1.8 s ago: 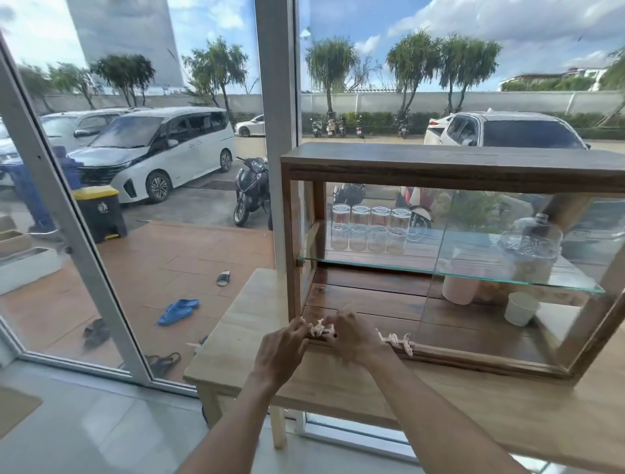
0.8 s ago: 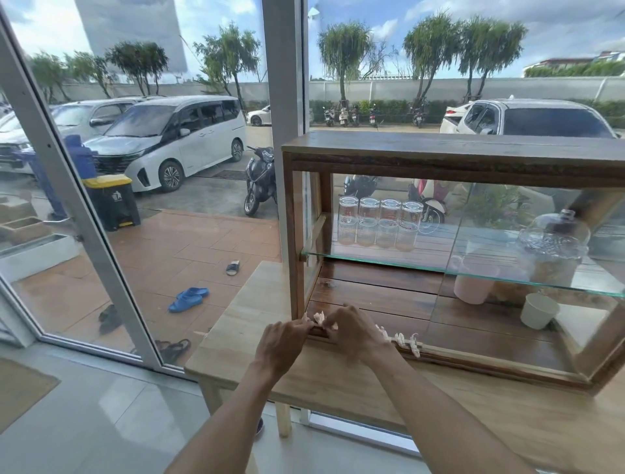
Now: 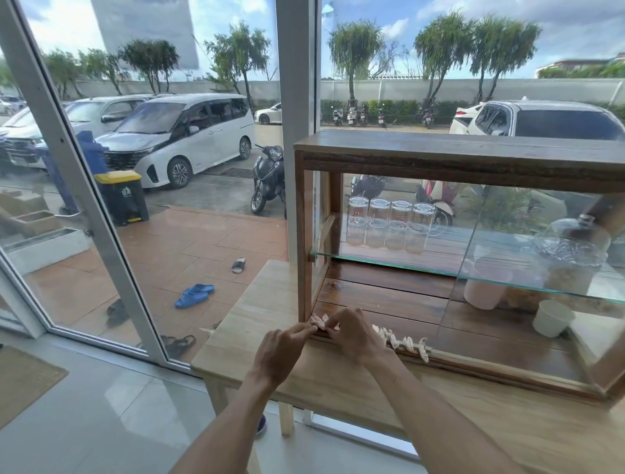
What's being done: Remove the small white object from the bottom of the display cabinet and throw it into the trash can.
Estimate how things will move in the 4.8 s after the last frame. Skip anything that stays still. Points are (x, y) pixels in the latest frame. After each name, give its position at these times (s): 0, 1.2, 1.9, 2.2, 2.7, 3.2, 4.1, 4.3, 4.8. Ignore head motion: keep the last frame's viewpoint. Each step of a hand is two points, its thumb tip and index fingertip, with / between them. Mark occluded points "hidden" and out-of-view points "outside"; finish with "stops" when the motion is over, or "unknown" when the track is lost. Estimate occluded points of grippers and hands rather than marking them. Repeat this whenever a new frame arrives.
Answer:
small white paper scraps: (313, 324) (307, 331) (294, 337) (286, 340) (251, 352) (151, 473) outside outside outside
small white paper scraps: (323, 322) (322, 322) (317, 319) (316, 318) (277, 341) (181, 443) outside outside outside
left hand: (304, 339)/(315, 326) (301, 341)/(308, 330) (289, 352)/(295, 342) (282, 354)/(286, 344) (252, 366)/(244, 360) outside outside outside outside
right hand: (330, 330)/(326, 334) (335, 316)/(330, 311) (318, 320)/(325, 335) (322, 325)/(324, 319) (276, 365)/(279, 355) outside outside outside outside

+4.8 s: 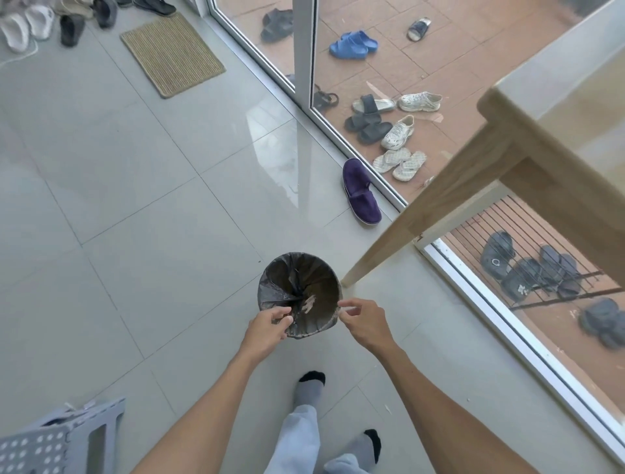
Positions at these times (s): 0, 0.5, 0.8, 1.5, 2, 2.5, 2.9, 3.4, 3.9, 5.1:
small white paper scraps: outside outside outside outside outside outside outside outside outside (558, 116)
left hand: (289, 317)/(290, 308) (316, 289)/(310, 275) (373, 205)/(366, 181) outside outside outside outside outside outside outside/(619, 143)
right hand: (340, 311)/(337, 304) (359, 280)/(366, 257) (423, 226)/(417, 187) outside outside outside outside outside outside outside

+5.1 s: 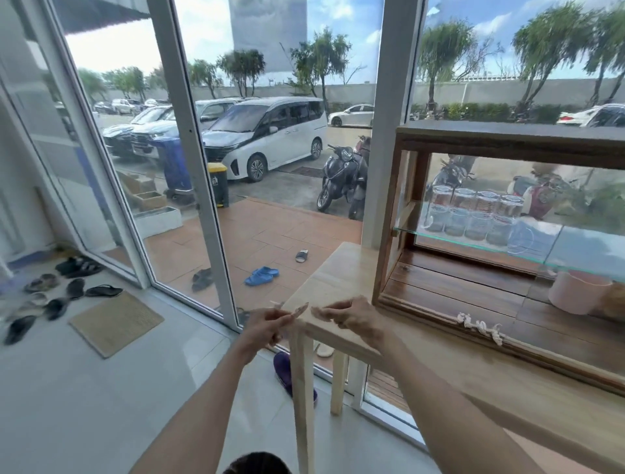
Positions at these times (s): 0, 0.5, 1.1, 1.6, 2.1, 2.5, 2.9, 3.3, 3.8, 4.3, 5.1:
small white paper scraps: (300, 311) (232, 402) outside outside outside outside hidden hidden hidden hidden hidden
small white paper scraps: (317, 312) (254, 400) outside outside outside outside hidden hidden hidden hidden hidden
small white paper scraps: (493, 333) (493, 333) (493, 333) (493, 333) (493, 333) (493, 333) (493, 333) (493, 333) (493, 333) (493, 333) (480, 329)
left hand: (293, 319)/(296, 319) (221, 409)/(225, 411) outside outside outside (213, 408)/(214, 409) (208, 313)/(206, 313) (283, 284)/(280, 280) (398, 307)/(397, 300) (447, 318)/(449, 309) (467, 327)/(466, 320)
right hand: (319, 313)/(322, 315) (260, 402)/(254, 402) outside (265, 462)/(266, 464) (269, 463)/(270, 459) (238, 395)/(248, 381) (242, 307)/(247, 291) (315, 289)/(318, 275) (456, 319)/(458, 304) (493, 340)/(492, 324) (482, 330)/(486, 335)

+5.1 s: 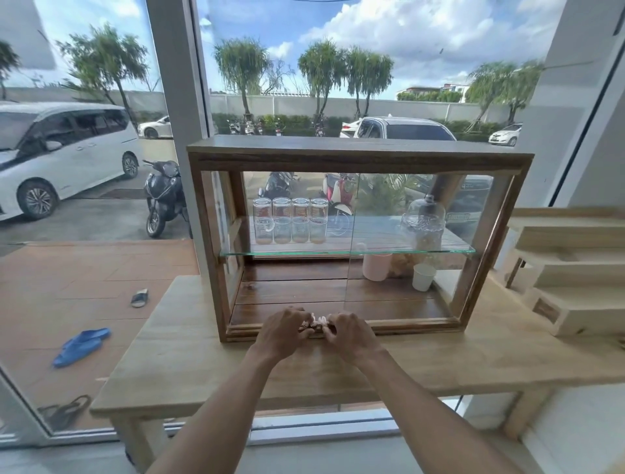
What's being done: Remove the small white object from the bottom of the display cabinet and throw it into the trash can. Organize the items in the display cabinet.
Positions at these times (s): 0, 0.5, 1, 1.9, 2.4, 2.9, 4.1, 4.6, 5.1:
small white paper scraps: (312, 322) (315, 321) (306, 320) (223, 350) outside outside outside outside hidden
small white paper scraps: (324, 323) (323, 322) (321, 321) (242, 344) outside outside outside outside hidden
left hand: (314, 327)/(312, 320) (308, 319)/(304, 325) (302, 318)/(302, 318) (219, 358)/(216, 355) outside outside outside outside outside
right hand: (325, 324)/(330, 327) (326, 323)/(328, 330) (327, 322)/(325, 324) (243, 353)/(247, 355) outside outside outside outside (24, 467)/(27, 434)

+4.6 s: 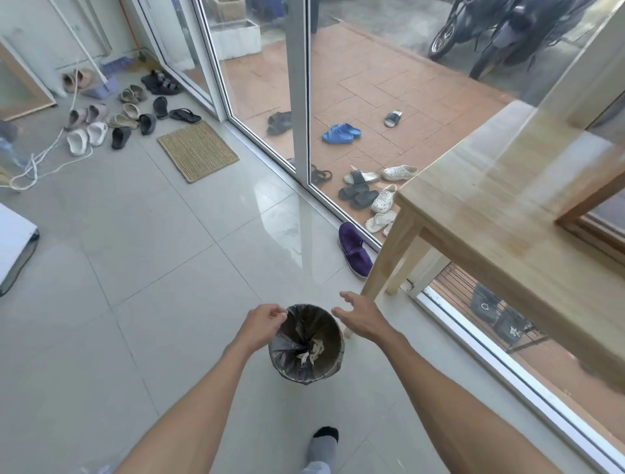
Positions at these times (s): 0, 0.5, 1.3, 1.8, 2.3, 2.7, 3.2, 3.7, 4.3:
left hand: (283, 315)/(288, 317) (299, 199)/(302, 196) outside outside outside outside outside outside outside
right hand: (333, 309)/(341, 295) (356, 206)/(359, 179) outside outside unknown

